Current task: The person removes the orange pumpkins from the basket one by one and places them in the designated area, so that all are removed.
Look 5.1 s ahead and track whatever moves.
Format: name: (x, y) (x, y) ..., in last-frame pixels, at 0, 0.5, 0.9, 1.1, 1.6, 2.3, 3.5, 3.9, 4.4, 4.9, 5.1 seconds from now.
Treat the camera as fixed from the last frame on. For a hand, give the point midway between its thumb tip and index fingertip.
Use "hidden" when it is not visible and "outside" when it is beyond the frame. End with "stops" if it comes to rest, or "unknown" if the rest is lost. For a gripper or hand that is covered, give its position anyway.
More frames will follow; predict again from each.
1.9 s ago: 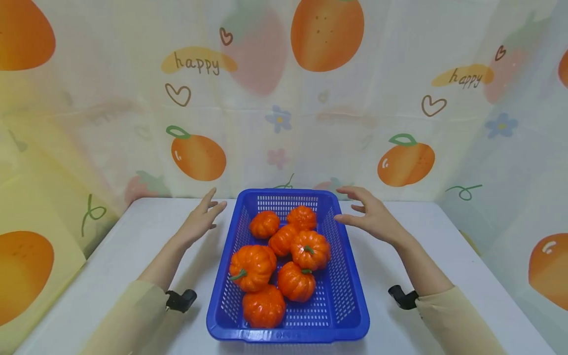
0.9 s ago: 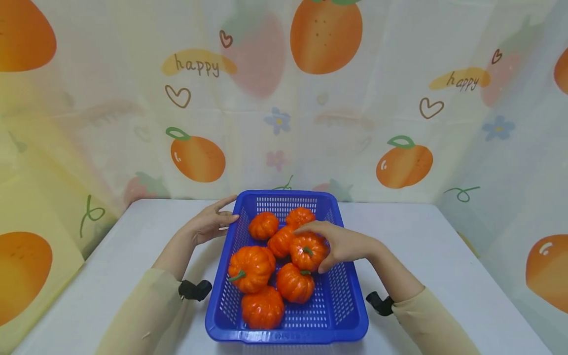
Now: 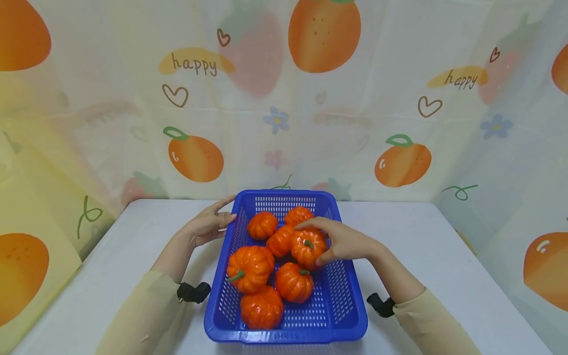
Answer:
small orange pumpkin: (309, 246) (314, 230) (325, 212) (336, 203) (362, 196) (378, 203) (367, 217) stops
right hand: (301, 246) (305, 229) (318, 209) (330, 201) (357, 191) (374, 197) (364, 212) (368, 205) (372, 183) (349, 168) (335, 168)

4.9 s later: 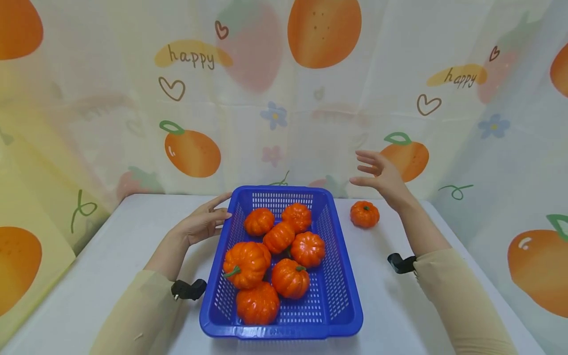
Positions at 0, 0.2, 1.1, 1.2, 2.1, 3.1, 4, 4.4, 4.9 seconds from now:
long-stemmed orange pumpkin: (246, 265) (246, 265) (246, 265) (246, 265) (246, 265) (246, 263) (261, 224) (288, 194) (332, 166)
right hand: (347, 166) (333, 165) (258, 206) (252, 210) (232, 251) (236, 260) (255, 221) (282, 191) (328, 163)

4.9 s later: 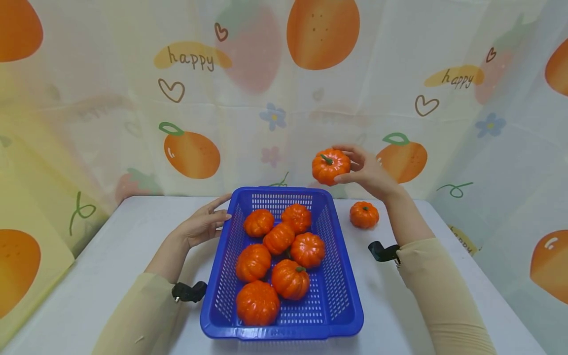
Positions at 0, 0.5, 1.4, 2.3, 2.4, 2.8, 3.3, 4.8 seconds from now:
long-stemmed orange pumpkin: (331, 167) (372, 169) (402, 194) (400, 208) (399, 211) stops
right hand: (328, 163) (369, 165) (399, 188) (398, 204) (398, 207) (398, 212) (398, 213) (398, 184)

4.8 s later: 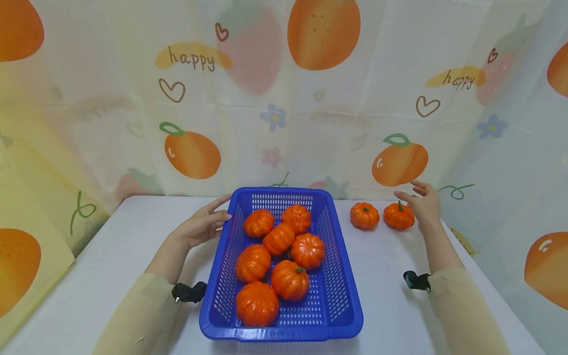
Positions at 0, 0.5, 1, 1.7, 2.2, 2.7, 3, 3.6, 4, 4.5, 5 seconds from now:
ribbed orange pumpkin: (290, 280) (290, 280) (290, 280) (290, 280) (290, 280) (289, 281) (289, 282) (288, 280) (289, 272) (298, 247) (314, 226)
right hand: (399, 184) (364, 175) (327, 193) (288, 244) (280, 273) (280, 283) (280, 284) (278, 282) (277, 270) (290, 244) (306, 223)

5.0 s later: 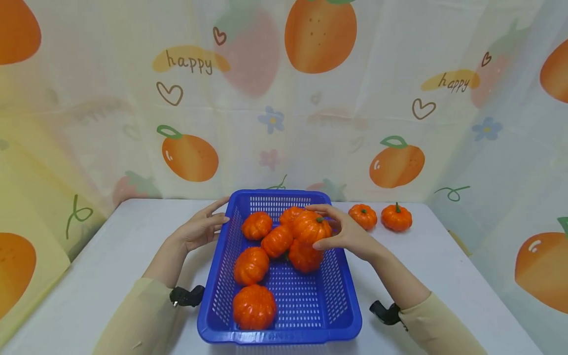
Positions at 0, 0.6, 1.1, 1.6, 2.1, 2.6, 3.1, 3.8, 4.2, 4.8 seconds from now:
ribbed orange pumpkin: (312, 228) (340, 207) (371, 192) (404, 189) (423, 199) (433, 212) (433, 220) (429, 222) stops
right hand: (304, 225) (335, 205) (367, 188) (399, 188) (421, 196) (434, 213) (435, 220) (431, 222) (433, 221) (444, 208)

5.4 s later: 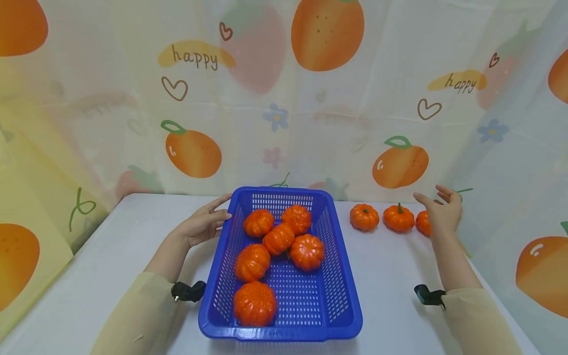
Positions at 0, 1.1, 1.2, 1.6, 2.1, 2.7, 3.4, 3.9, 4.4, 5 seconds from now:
large orange pumpkin: (255, 304) (255, 304) (255, 304) (255, 304) (255, 304) (256, 304) (267, 303) (270, 301) (294, 257) (334, 217)
right hand: (420, 188) (315, 215) (304, 224) (281, 248) (252, 287) (252, 304) (261, 303) (262, 301) (287, 255) (326, 218)

